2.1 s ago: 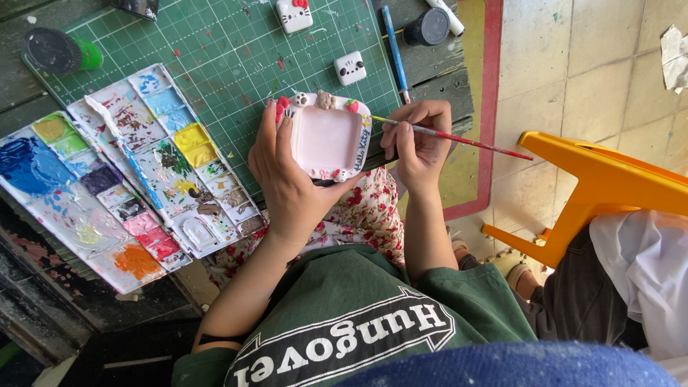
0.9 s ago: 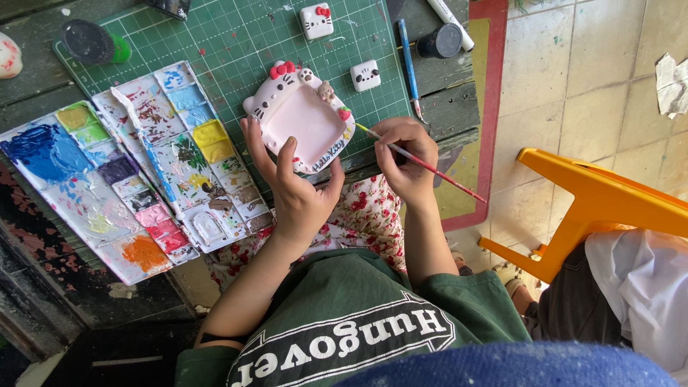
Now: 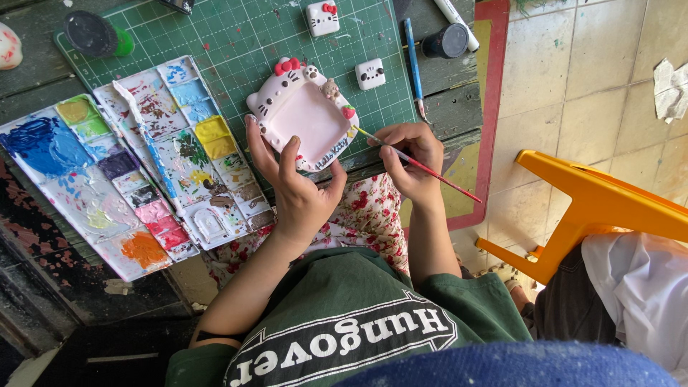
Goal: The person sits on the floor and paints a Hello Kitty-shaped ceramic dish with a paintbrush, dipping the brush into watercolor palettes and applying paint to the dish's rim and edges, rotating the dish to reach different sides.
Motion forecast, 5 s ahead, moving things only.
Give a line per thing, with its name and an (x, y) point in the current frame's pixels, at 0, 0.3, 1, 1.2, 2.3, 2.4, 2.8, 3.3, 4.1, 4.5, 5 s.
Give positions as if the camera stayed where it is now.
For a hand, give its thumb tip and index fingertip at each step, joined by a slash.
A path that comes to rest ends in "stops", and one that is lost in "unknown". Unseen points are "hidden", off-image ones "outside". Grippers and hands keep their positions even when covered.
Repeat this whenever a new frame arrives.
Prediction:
red-handled paintbrush: (417, 163) (417, 164) (420, 164) (419, 165) (419, 165) (419, 164) (421, 164) (419, 166) (419, 165) (462, 149) (464, 145)
left hand: (333, 157)/(295, 139) (333, 156)/(295, 138) (336, 154)/(298, 137) (334, 154)/(296, 137) (334, 154)/(296, 137) (334, 154)/(295, 137) (335, 154)/(296, 138) (335, 157)/(297, 141) (334, 156)/(296, 141) (327, 158)/(289, 146) (345, 214)/(312, 201)
right hand: (385, 145)/(393, 138) (383, 146)/(391, 138) (388, 146)/(395, 140) (385, 146)/(392, 140) (386, 145)/(391, 138) (386, 144)/(393, 138) (389, 146)/(394, 140) (388, 148)/(393, 142) (387, 147)/(394, 141) (457, 130)/(457, 123) (452, 122)/(459, 118)

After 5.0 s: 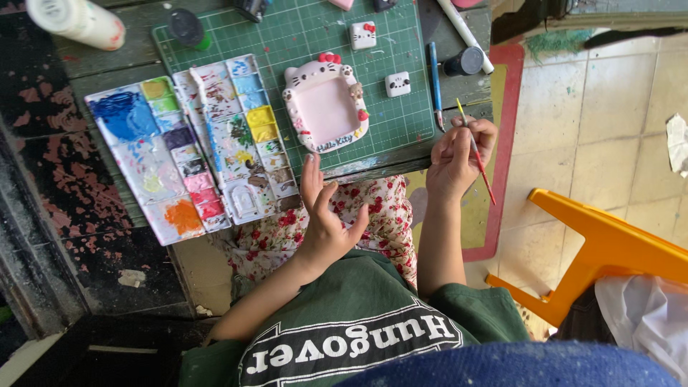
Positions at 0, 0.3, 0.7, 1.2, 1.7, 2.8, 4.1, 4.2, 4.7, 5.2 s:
pink Hello Kitty ceramic dish: (326, 105) (326, 105) (327, 103) (342, 106) (352, 118) (351, 105) (352, 106) (352, 105) (360, 112) (370, 139)
red-handled paintbrush: (476, 152) (489, 143) (487, 138) (487, 136) (482, 142) (402, 175) (417, 169) (436, 159) (416, 173) (401, 199)
left hand: (363, 202)/(336, 179) (231, 172)/(232, 157) (325, 153)/(288, 60) (352, 153)/(300, 81) (381, 185)/(323, 140) (362, 155)/(324, 132) (365, 156)/(322, 130) (376, 176)/(323, 135) (336, 158)/(351, 61) (357, 175)/(361, 102)
right hand: (466, 130)/(473, 127) (486, 126)/(476, 127) (481, 115)/(473, 118) (478, 113)/(472, 116) (462, 123)/(463, 122) (369, 154)/(375, 154) (389, 148)/(393, 146) (417, 141)/(417, 139) (408, 151)/(417, 135) (395, 172)/(396, 163)

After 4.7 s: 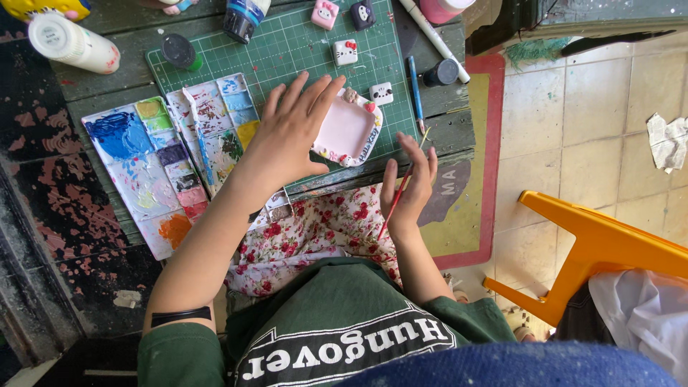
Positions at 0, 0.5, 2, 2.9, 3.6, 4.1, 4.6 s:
pink Hello Kitty ceramic dish: (346, 127) (356, 153) (113, 268) (124, 262) (155, 244) (158, 244) (211, 235)
red-handled paintbrush: (404, 184) (391, 209) (324, 140) (318, 147) (322, 128) (309, 133) (338, 175)
left hand: (325, 171)/(336, 78) (346, 188)/(345, 118) (78, 294)/(92, 211) (77, 292)/(101, 207) (104, 294)/(123, 211) (108, 293)/(126, 214) (152, 256)/(217, 196)
right hand: (395, 163)/(403, 146) (384, 183)/(384, 174) (282, 134)/(284, 129) (275, 138)/(277, 130) (281, 125)/(286, 122) (271, 131)/(277, 127) (300, 178)/(304, 171)

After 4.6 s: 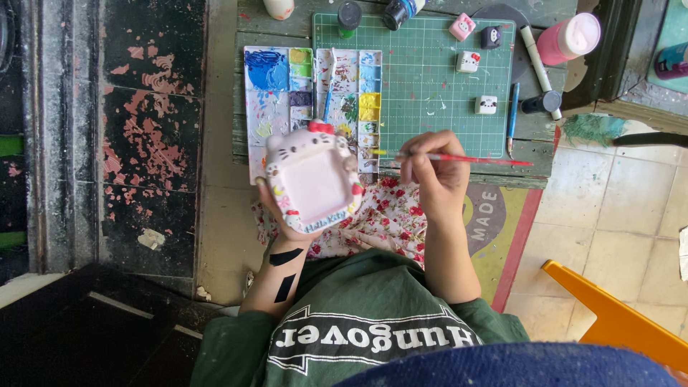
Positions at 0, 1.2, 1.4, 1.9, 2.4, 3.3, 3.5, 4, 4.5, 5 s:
pink Hello Kitty ceramic dish: (313, 180) (367, 228) (368, 228) (366, 229) (368, 228) (369, 227) (369, 226) (369, 227) stops
red-handled paintbrush: (451, 158) (436, 254) (436, 254) (442, 251) (444, 252) (439, 250) stops
left hand: (254, 183)/(323, 151) (322, 211)/(371, 200) (321, 211)/(371, 201) (322, 209)/(370, 201) (324, 210)/(374, 204) stops
right hand: (415, 151)/(418, 147) (392, 249)/(409, 243) (393, 250)/(410, 243) (401, 246)/(417, 239) (400, 247)/(415, 240) (396, 243)/(412, 237) (394, 243)/(411, 237) (396, 245)/(411, 238) (404, 241)/(420, 235) (401, 239)/(418, 232)

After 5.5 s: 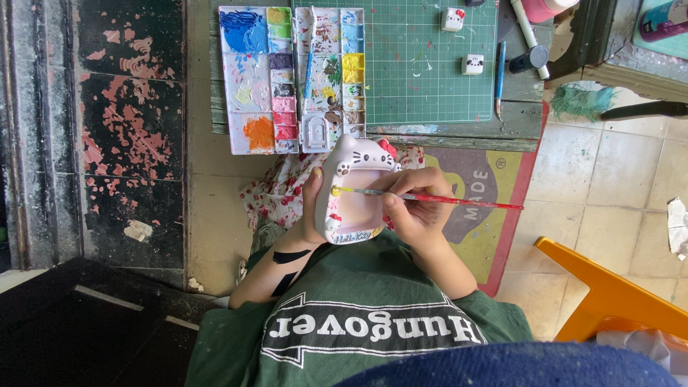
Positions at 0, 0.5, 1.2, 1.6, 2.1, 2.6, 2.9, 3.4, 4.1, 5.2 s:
red-handled paintbrush: (428, 198) (430, 197) (430, 197) (430, 200) (431, 203) (433, 199) (433, 198) (429, 202) (430, 197) (475, 191)
right hand: (387, 195)/(403, 187) (390, 193)/(408, 188) (389, 193)/(406, 187) (386, 197)/(403, 190) (388, 202)/(405, 194) (395, 197)/(410, 190) (390, 195)/(406, 189) (385, 199)/(399, 192) (388, 193)/(403, 188) (442, 169)/(456, 171)

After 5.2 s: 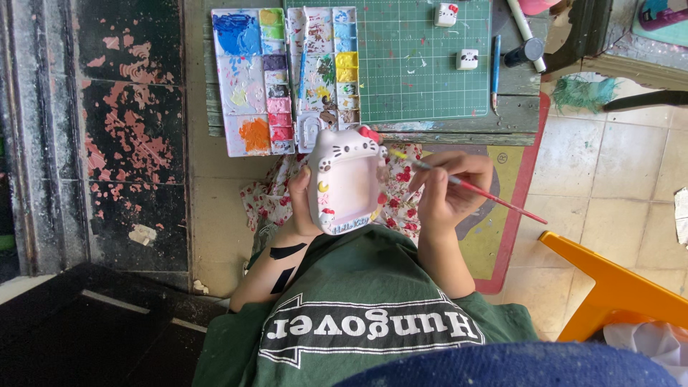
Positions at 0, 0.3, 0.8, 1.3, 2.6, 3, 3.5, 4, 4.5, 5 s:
pink Hello Kitty ceramic dish: (347, 180) (354, 141) (367, 108) (364, 114) (385, 136) stops
red-handled paintbrush: (469, 187) (472, 165) (440, 151) (467, 131) (481, 141) stops
left hand: (301, 164)/(365, 142) (308, 145)/(365, 104) (322, 113)/(360, 71) (346, 133)/(361, 99) (410, 159)/(386, 148) (412, 161)/(386, 149) (412, 161)/(387, 150) (412, 161)/(386, 150) (411, 162)/(386, 151) (408, 154)/(387, 151)
right hand: (436, 166)/(450, 168) (459, 141)/(457, 135) (440, 125)/(434, 117) (456, 109)/(445, 95) (447, 145)/(458, 141) stops

